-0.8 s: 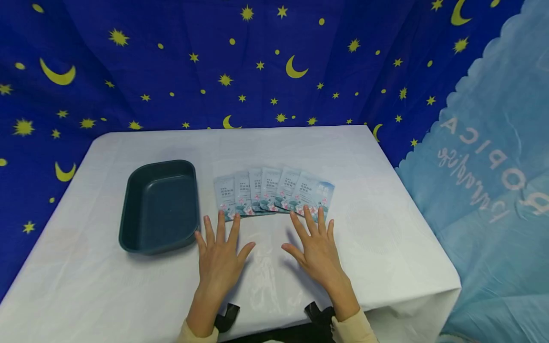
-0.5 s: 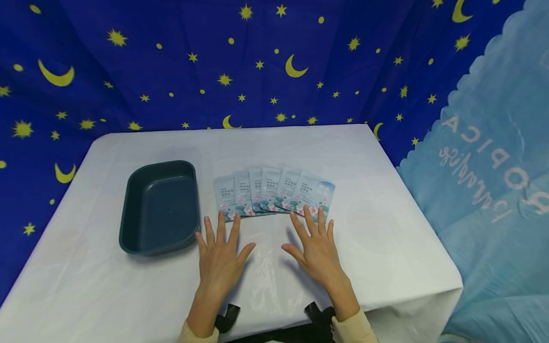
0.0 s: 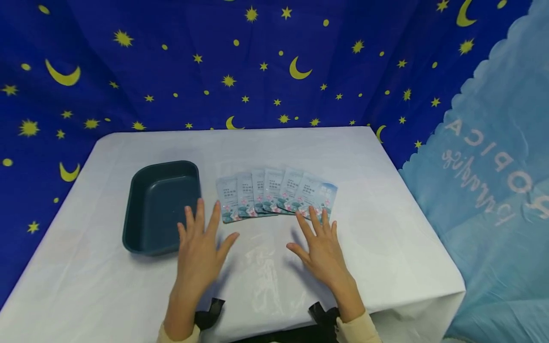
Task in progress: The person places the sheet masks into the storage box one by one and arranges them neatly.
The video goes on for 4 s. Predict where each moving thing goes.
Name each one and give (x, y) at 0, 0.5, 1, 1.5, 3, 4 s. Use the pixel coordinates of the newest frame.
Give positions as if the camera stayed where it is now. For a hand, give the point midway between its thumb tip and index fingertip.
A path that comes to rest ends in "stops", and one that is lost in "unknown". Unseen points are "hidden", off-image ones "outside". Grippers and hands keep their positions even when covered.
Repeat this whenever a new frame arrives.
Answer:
light blue floral sheet mask packet: (316, 197) (316, 197) (316, 197) (317, 199) (304, 182) (177, 189)
left hand: (221, 217) (103, 190) (128, 205) (130, 208) stops
right hand: (291, 229) (311, 214) (337, 200) (324, 206) (318, 182) (187, 184)

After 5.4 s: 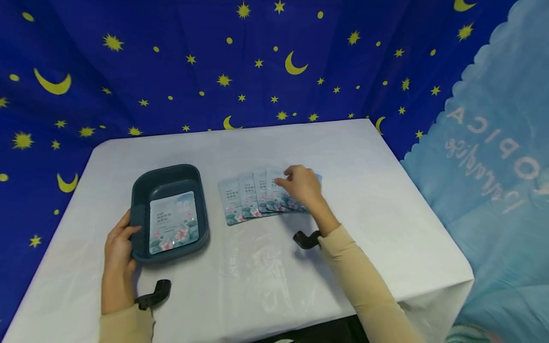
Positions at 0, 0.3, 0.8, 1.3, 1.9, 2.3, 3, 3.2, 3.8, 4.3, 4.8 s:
light blue floral sheet mask packet: (314, 181) (314, 181) (301, 190) (301, 190) (301, 179) (283, 171) (173, 183) (160, 191) (148, 213) (153, 222) (150, 217)
right hand: (276, 179) (312, 197) (312, 202) (312, 201) (317, 190) (302, 180) (211, 183) (193, 188) (181, 210) (179, 213) (247, 181)

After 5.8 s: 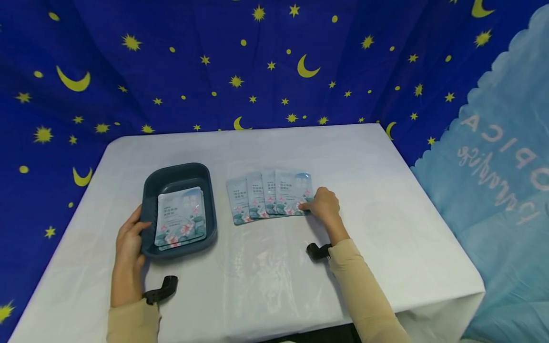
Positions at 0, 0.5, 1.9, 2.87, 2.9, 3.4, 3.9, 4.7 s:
light blue floral sheet mask packet: (293, 192) (296, 191) (181, 176) (148, 212) (149, 212) (161, 222) stops
right hand: (305, 205) (309, 202) (220, 177) (183, 214) (182, 215) (200, 206) (289, 196) (293, 201)

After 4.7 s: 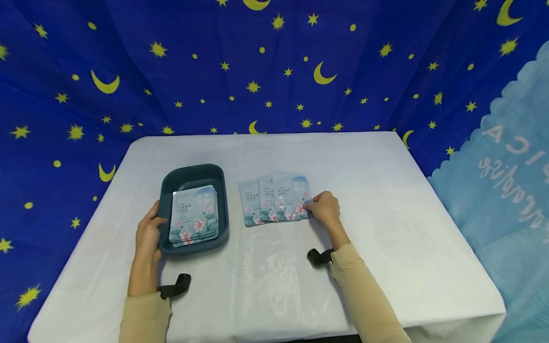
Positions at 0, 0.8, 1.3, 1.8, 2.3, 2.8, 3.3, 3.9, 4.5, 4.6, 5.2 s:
light blue floral sheet mask packet: (292, 196) (292, 182) (266, 166) (214, 181) (190, 201) (184, 206) (193, 210) stops
right hand: (306, 206) (311, 191) (288, 174) (236, 183) (209, 197) (203, 206) (211, 200) (287, 182) (293, 207) (293, 207) (296, 201)

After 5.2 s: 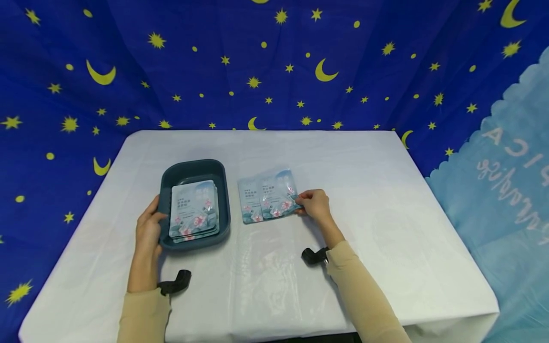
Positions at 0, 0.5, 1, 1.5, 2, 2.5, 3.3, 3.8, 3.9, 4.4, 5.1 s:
light blue floral sheet mask packet: (278, 193) (284, 177) (264, 164) (210, 177) (195, 195) (200, 205) stops
light blue floral sheet mask packet: (250, 201) (250, 201) (250, 201) (250, 201) (250, 201) (250, 201) (250, 201) (264, 197) (264, 197) (262, 195) (254, 166)
right hand: (295, 199) (301, 186) (280, 173) (227, 182) (206, 201) (215, 193) (277, 205) (273, 207) (273, 207) (276, 201) (268, 177)

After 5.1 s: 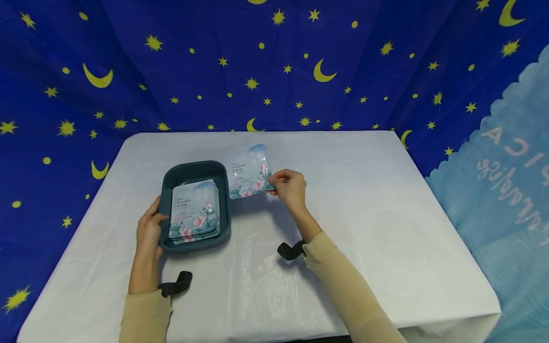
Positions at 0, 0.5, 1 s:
light blue floral sheet mask packet: (249, 171) (211, 177) (194, 195)
right hand: (267, 179) (229, 181) (209, 195)

